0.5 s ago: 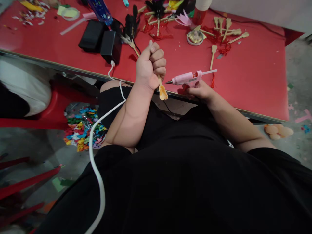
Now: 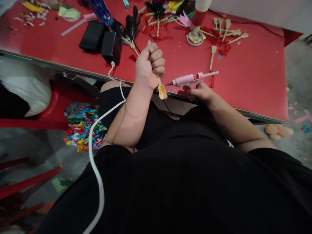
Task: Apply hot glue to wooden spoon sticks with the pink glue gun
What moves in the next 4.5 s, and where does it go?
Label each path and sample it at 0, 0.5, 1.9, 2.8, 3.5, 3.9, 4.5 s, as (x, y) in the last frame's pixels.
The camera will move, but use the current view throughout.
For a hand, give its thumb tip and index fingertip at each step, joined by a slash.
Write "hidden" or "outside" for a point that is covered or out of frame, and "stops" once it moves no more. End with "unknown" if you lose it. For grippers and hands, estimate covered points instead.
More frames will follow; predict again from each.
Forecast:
left hand: (137, 32)/(147, 49) (145, 38)/(151, 55) (149, 41)/(151, 57) (147, 38)/(151, 57) (143, 48)/(151, 58) (142, 45)/(150, 59) (151, 47)/(150, 58)

